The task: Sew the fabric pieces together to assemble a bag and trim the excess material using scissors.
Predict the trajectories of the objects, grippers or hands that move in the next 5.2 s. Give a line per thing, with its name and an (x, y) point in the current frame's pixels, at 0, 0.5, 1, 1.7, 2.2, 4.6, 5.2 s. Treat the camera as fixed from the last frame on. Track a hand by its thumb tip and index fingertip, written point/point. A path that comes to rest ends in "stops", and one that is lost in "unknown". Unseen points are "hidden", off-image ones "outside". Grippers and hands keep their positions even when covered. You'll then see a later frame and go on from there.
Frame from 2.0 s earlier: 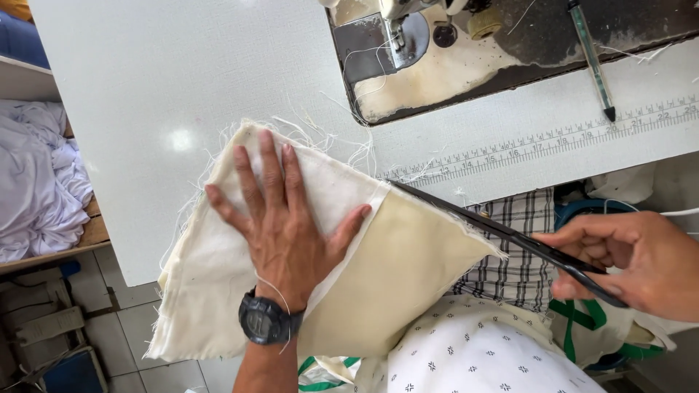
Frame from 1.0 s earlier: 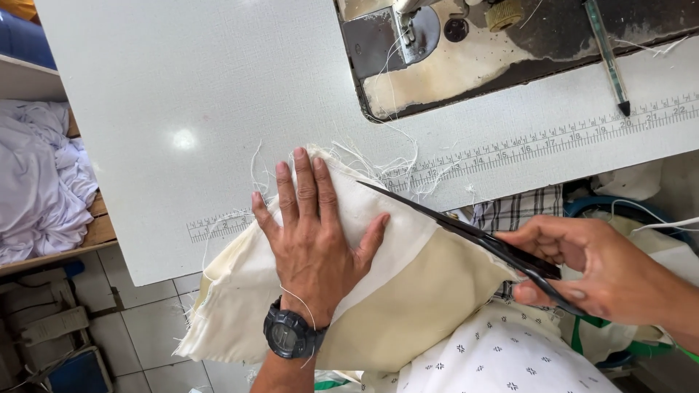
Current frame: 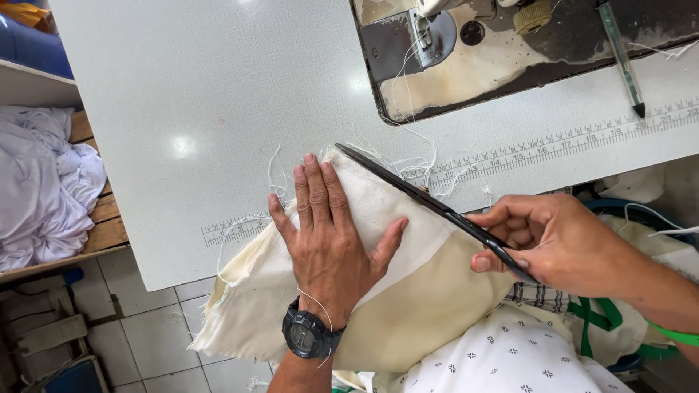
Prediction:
cream and white fabric bag: (352, 271) (357, 279) (387, 283) (388, 342) (347, 367) (191, 183) (235, 190)
black tailor scissors: (439, 207) (507, 196) outside outside stops
left hand: (405, 216)/(327, 163) (405, 219)/(325, 163) (382, 209)/(318, 160) (418, 381)/(403, 362) (412, 364)/(399, 338) (339, 270)/(341, 257) (316, 130)/(311, 139)
right hand: (476, 270)/(463, 231) (553, 275)/(540, 217) outside (426, 225)/(495, 134) (431, 310)/(389, 285) (284, 68)/(297, 40) (374, 242)/(396, 233)

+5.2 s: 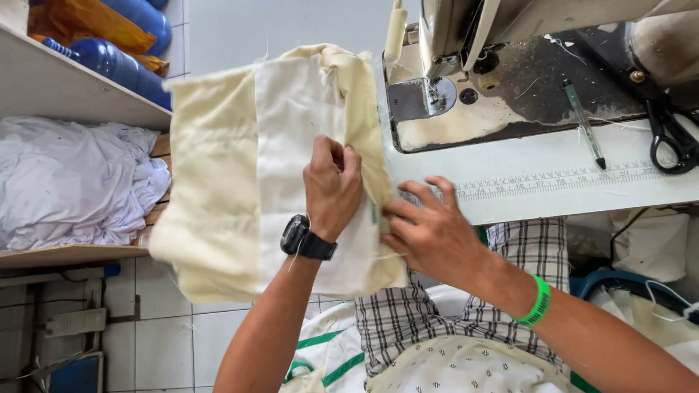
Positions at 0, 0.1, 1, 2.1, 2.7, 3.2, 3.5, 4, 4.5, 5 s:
cream and white fabric bag: (278, 175) (283, 176) (280, 184) (275, 202) (287, 204) (300, 209) (298, 213) (307, 222) (323, 231) (336, 233)
black tailor scissors: (647, 93) (647, 93) (647, 93) (675, 121) (525, 290) (517, 259) (531, 264) (502, 268) (479, 253) (462, 244)
left hand: (344, 144)/(339, 151) (346, 145)/(339, 151) (351, 131)/(329, 113) (332, 157)/(304, 130) (347, 166)/(315, 137) (350, 167)/(314, 140) (351, 167)/(316, 142) (372, 187)/(333, 159) (382, 204)/(354, 174) (398, 220)/(366, 187)
right hand: (374, 235)/(392, 231) (387, 230)/(405, 229) (398, 250)/(398, 241) (691, 156)/outside (561, 342)/(543, 297) (553, 304)/(551, 267) (574, 311)/(566, 269) (560, 326)/(534, 290) (529, 313)/(514, 277) (495, 302)/(488, 271)

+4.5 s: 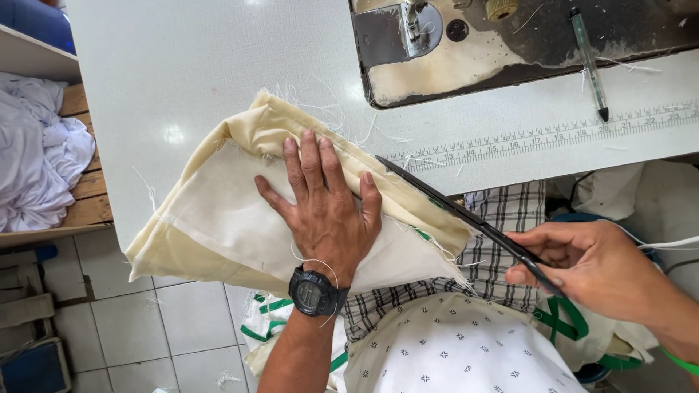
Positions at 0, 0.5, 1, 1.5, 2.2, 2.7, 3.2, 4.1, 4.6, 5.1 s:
cream and white fabric bag: (295, 213) (310, 214) (319, 218) (327, 219) (325, 219) (329, 232) (335, 232) (327, 252) (176, 314) outside
black tailor scissors: (475, 222) (461, 217) (444, 209) (416, 187) (410, 169) (550, 88) (548, 66) stops
left hand: (364, 174)/(326, 139) (383, 192)/(342, 155) (395, 207)/(358, 167) (399, 212)/(363, 171) (409, 211)/(365, 170) (309, 191)/(289, 169) (282, 164)/(285, 156) (212, 234)/(197, 229) outside outside
right hand: (524, 279)/(507, 240) (492, 273)/(482, 238) (464, 264)/(461, 236) (443, 243)/(439, 219) (440, 224)/(438, 199) (556, 149)/(568, 110) (467, 193)/(482, 154) (406, 257)/(424, 242) (369, 199)/(344, 195) (179, 21)/(193, 19)

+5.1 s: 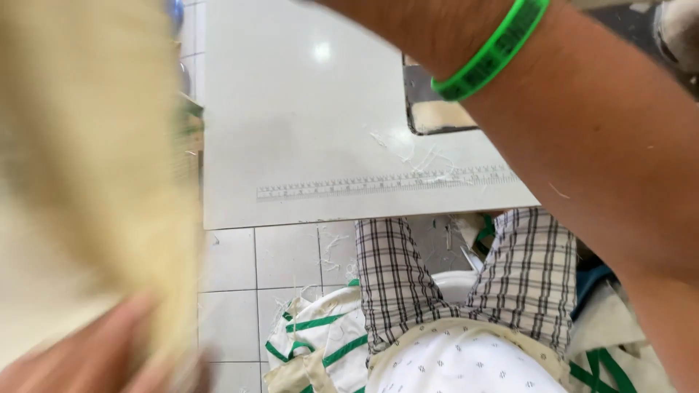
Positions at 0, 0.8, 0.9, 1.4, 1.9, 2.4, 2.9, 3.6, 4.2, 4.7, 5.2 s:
cream and white fabric bag: (93, 186) (272, 177) (267, 178) (284, 190) (340, 180) (302, 173) (291, 168) (293, 167) (311, 184) (327, 198) (344, 206)
black tailor scissors: (551, 98) (551, 98) (551, 98) (551, 98) (551, 98) (552, 93) (549, 277) (501, 253) (497, 248) (492, 238) (477, 227)
left hand: (214, 322)/(183, 301) (398, 215)/(400, 206) (399, 222)/(404, 210) (322, 142)/(295, 141) (401, 143)/(393, 137) (363, 145)/(340, 124) (350, 139)/(327, 121) (353, 141)/(329, 123) (379, 166)/(355, 144) (402, 187)/(375, 163) (422, 203)/(392, 177)
right hand: (285, 54)/(294, 53) (423, 218)/(412, 199) (408, 221)/(391, 198) (396, 226)/(402, 214) (507, 257)/(502, 242) (573, 155)/(573, 121) (597, 313)/(566, 297) (533, 318)/(521, 278) (530, 312)/(518, 272) (524, 296)/(510, 257) (509, 286)/(496, 251)

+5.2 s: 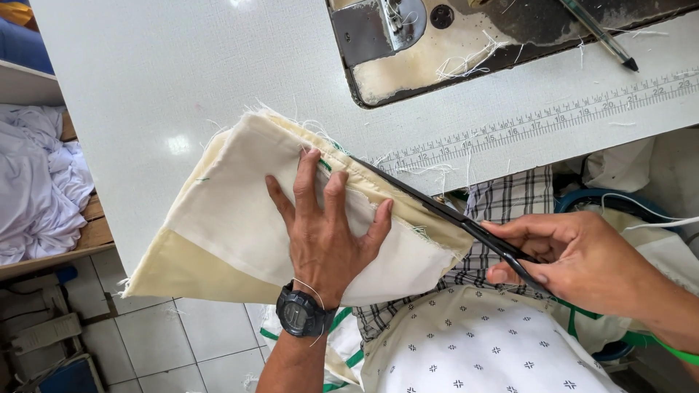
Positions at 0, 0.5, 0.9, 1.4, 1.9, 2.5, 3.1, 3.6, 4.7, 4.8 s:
cream and white fabric bag: (295, 224) (308, 226) (316, 227) (315, 226) (318, 226) (318, 224) (320, 218) (316, 212) (260, 224) (232, 222)
black tailor scissors: (459, 219) (447, 217) (448, 219) (442, 218) (438, 215) (425, 205) (413, 190) (415, 192) (583, 42) (611, 51)
left hand: (389, 198)/(347, 176) (404, 205)/(362, 183) (414, 211)/(377, 189) (415, 212)/(377, 192) (417, 216)/(381, 197) (419, 217)/(383, 199) (419, 220)/(385, 202) (420, 220)/(387, 204) (295, 183)/(256, 158) (275, 182)/(241, 159)
right hand: (500, 271)/(480, 229) (475, 274)/(460, 227) (459, 295)/(468, 240) (450, 294)/(471, 248) (444, 283)/(456, 237) (427, 264)/(438, 222) (423, 266)/(442, 222) (422, 256)/(433, 219) (590, 129)/(601, 75) (593, 133)/(617, 85)

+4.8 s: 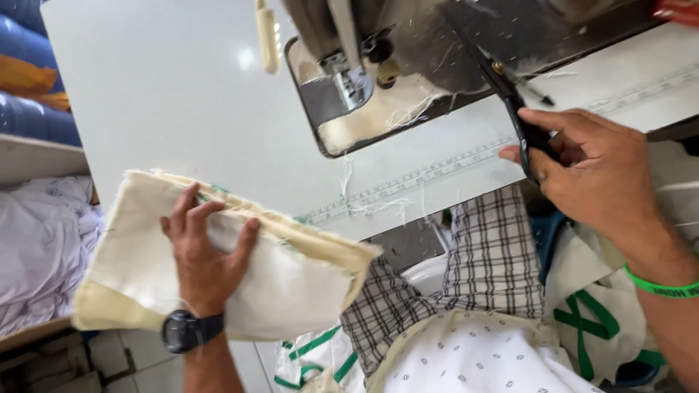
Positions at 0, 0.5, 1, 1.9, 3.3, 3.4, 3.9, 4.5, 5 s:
cream and white fabric bag: (218, 260) (164, 173) (162, 146) (157, 163) (165, 189) (169, 186) (160, 202) (124, 221) (98, 254)
black tailor scissors: (508, 90) (568, 118) (597, 40) (589, 47) hidden hidden hidden hidden hidden
left hand: (254, 222)/(223, 206) (229, 77)/(229, 100) (263, 82)/(243, 66) (269, 112)/(240, 88) (227, 285)/(215, 270) (242, 276)/(230, 265) (203, 271)/(203, 270) (171, 290)/(179, 283) (47, 347)/(46, 341)
right hand: (513, 155)/(521, 115) (587, 179)/(601, 126) (656, 100)/(620, 70) (411, 40)/(444, 29) (335, 258)/(316, 231) (313, 278)/(299, 253) (267, 275)/(257, 274) (244, 286)/(233, 289) (272, 287)/(279, 276)

